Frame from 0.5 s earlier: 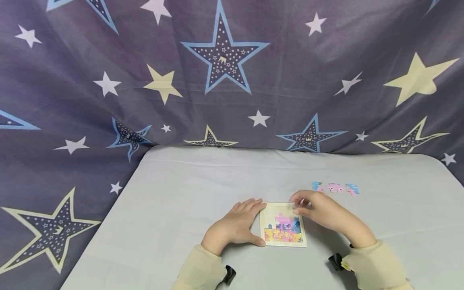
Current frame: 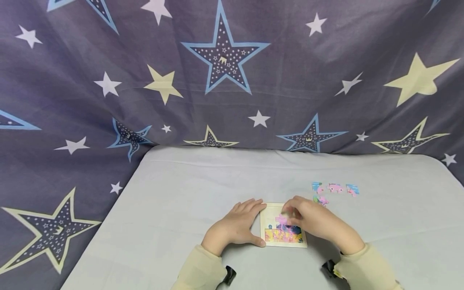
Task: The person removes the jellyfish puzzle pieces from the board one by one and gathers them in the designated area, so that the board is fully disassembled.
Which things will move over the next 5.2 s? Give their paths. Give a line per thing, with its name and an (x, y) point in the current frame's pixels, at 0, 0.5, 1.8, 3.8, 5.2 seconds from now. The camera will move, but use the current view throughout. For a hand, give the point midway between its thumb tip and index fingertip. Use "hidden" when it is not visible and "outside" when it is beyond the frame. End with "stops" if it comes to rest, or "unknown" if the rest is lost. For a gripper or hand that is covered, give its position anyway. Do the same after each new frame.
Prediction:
pink and purple jellyfish tentacle puzzle piece: (282, 222) (282, 222) (281, 221) (320, 204) (339, 201)
right hand: (280, 217) (281, 221) (278, 219) (314, 200) (333, 195)

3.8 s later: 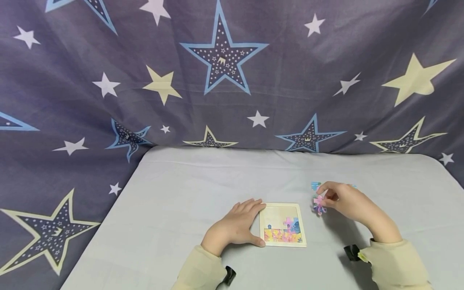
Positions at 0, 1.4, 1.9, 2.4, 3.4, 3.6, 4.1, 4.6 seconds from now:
pink and purple jellyfish tentacle puzzle piece: (319, 204) (338, 200) stops
right hand: (313, 199) (332, 195) (334, 196) (328, 193) (286, 217) (285, 221) stops

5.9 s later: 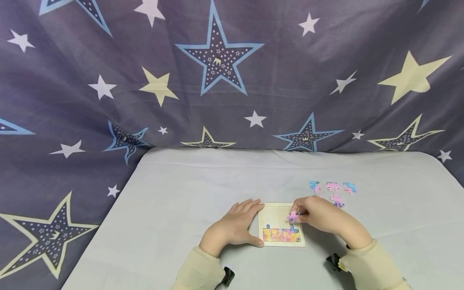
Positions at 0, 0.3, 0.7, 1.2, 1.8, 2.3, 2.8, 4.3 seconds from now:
blue and pink puzzle piece: (294, 217) (308, 207) (328, 195) (344, 193) (354, 199) stops
right hand: (289, 219) (301, 209) (322, 197) (340, 192) (350, 198) (347, 194) (340, 190) (265, 229)

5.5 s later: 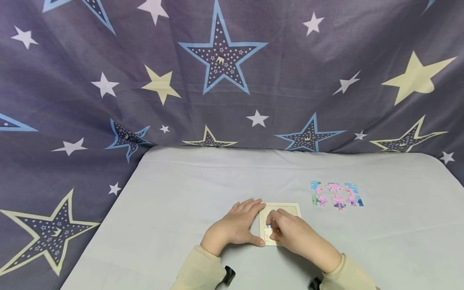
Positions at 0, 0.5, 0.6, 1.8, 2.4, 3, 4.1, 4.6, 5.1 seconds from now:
yellow corner puzzle piece with blue tab: (269, 234) (270, 233) (270, 233) (295, 220) (317, 212) (321, 215) stops
right hand: (265, 230) (268, 229) (268, 229) (291, 214) (309, 209) (315, 210) (300, 210) (284, 220) (276, 229)

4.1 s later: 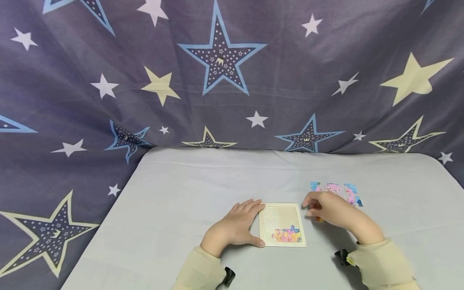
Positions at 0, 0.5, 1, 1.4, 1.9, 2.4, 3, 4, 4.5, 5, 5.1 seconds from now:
orange and pink puzzle piece: (281, 235) (281, 235) (281, 235) (280, 235) (279, 235) (280, 235) (285, 229) (316, 215) (332, 211) (340, 214) (340, 215)
right hand: (300, 211) (284, 221) (276, 230) (276, 233) (277, 233) (276, 233) (282, 225) (310, 213) (326, 209) (334, 210) (334, 211)

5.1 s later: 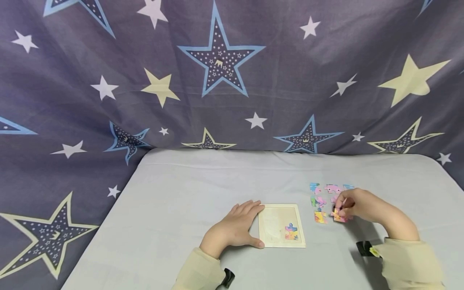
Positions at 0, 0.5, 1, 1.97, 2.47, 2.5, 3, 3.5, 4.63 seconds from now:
multicolored corner puzzle piece with purple tab: (291, 233) (291, 233) (291, 233) (291, 233) (291, 233) (291, 233) (289, 234) (289, 235) (313, 216)
right hand: (333, 211) (332, 213) (325, 210) (285, 225) (285, 233) (285, 233) (285, 234) (285, 235) (305, 216)

